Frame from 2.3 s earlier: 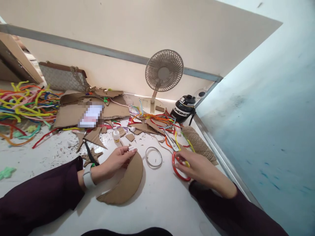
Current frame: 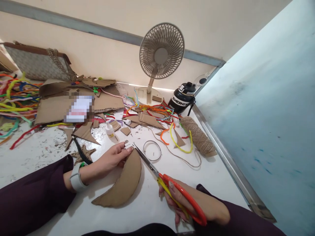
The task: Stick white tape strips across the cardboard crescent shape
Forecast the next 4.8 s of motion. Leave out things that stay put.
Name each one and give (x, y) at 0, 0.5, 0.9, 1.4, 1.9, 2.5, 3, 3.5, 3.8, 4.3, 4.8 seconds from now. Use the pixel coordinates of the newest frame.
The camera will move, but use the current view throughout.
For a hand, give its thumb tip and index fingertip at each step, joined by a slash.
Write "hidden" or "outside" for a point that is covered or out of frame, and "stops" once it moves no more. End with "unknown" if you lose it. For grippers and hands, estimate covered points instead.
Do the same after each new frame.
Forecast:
cardboard crescent: (127, 185) (125, 186) (125, 186) (125, 186) (126, 185) (113, 198) (113, 198) (113, 191) (114, 187) (115, 184) (116, 181)
thin white tape roll: (152, 151) (152, 151) (152, 151) (152, 151) (152, 151) (152, 151) (152, 151) (148, 146) (153, 148) (167, 124) (151, 139)
red and yellow scissors: (162, 180) (161, 179) (159, 178) (157, 178) (162, 170) (183, 152) (188, 145) stops
left hand: (135, 148)/(133, 152) (135, 148)/(134, 152) (134, 148)/(133, 152) (133, 149)/(134, 152) (134, 149)/(133, 150) (133, 164)/(138, 163) (134, 171)/(135, 170) (133, 164)/(135, 162) (133, 157)/(134, 154) (131, 150)/(131, 149) (129, 146)/(132, 142)
right hand: (166, 183)/(160, 195) (158, 191)/(160, 194) unknown

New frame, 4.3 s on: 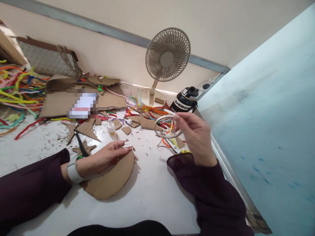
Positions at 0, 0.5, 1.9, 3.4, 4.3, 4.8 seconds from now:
cardboard crescent: (113, 181) (114, 178) (115, 179) (122, 174) (123, 176) (123, 177)
thin white tape roll: (168, 127) (151, 139) (144, 149) (152, 139) (144, 147) (146, 148)
left hand: (131, 149)/(131, 148) (129, 145)/(132, 142) (131, 148)/(134, 143) (130, 145)/(128, 137) (133, 155)/(135, 142) (132, 155)/(133, 142)
right hand: (174, 118)/(171, 116) (151, 132)/(149, 131) (141, 151)/(136, 147) (148, 136)/(147, 138) (138, 145)/(141, 147) (137, 146)/(140, 149)

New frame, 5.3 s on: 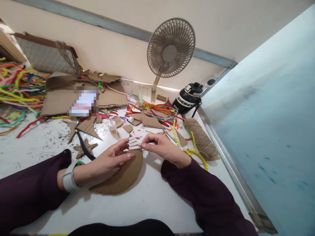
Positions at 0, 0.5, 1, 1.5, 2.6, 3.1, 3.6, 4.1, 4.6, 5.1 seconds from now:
cardboard crescent: (124, 178) (124, 179) (124, 179) (124, 179) (120, 180) (119, 180) (122, 187) (125, 190) (127, 184) (128, 189)
left hand: (134, 152)/(134, 140) (132, 149)/(132, 141) (133, 151)/(134, 141) (133, 153)/(132, 141) (133, 151)/(135, 151) (133, 149)/(133, 150) (135, 152)/(135, 150) (135, 151)/(135, 156) (134, 147)/(134, 152) (135, 148)/(133, 155)
right hand: (140, 145)/(142, 148) (139, 145)/(141, 148) (139, 146)/(141, 148) (139, 146)/(141, 148) (137, 149)/(139, 151) (141, 144)/(141, 144) (142, 147)/(141, 148) (142, 143)/(140, 141) (185, 157)/(185, 154) (195, 172)/(193, 160)

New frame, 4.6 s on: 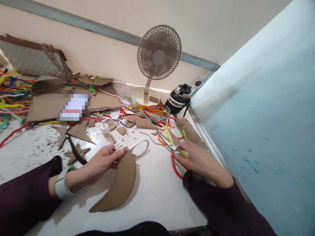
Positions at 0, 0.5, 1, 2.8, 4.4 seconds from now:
cardboard crescent: (122, 186) (124, 191) (122, 196) (124, 197) (117, 195)
red and yellow scissors: (176, 152) (176, 153) (177, 154) (160, 185) (158, 190)
left hand: (128, 148)/(129, 154) (129, 149)/(127, 156) (129, 152)/(128, 153) (130, 153)/(128, 150) (127, 155)/(139, 158)
right hand: (178, 155)/(178, 152) (188, 169)/(186, 157) (188, 167)/(189, 163) (155, 204)/(163, 198) (157, 195)/(163, 203)

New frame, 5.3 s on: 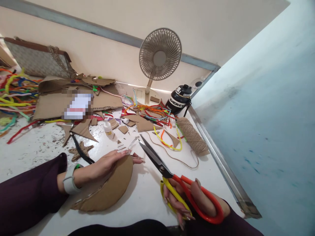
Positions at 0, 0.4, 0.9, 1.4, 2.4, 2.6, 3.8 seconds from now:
cardboard crescent: (113, 190) (112, 189) (108, 194) (104, 185) (109, 177) (109, 179) (106, 182)
thin white tape roll: (134, 143) (134, 144) (136, 152) (142, 144) (139, 149) (144, 157) (144, 156)
red and yellow scissors: (174, 162) (178, 156) (177, 150) stops
left hand: (129, 151)/(142, 161) (128, 150)/(139, 161) (129, 156)/(142, 168) (126, 147)/(137, 142) (128, 152)/(129, 154) (129, 155)/(130, 157) (130, 153)/(129, 153)

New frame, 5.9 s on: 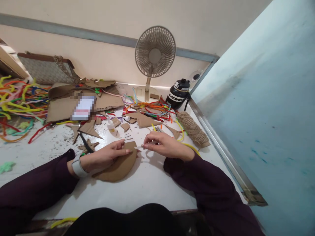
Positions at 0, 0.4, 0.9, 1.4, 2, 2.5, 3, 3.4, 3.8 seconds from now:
cardboard crescent: hidden (122, 168) (128, 171) (131, 170) (131, 171) (132, 172) stops
thin white tape roll: (150, 147) (149, 147) (158, 152) (157, 156) stops

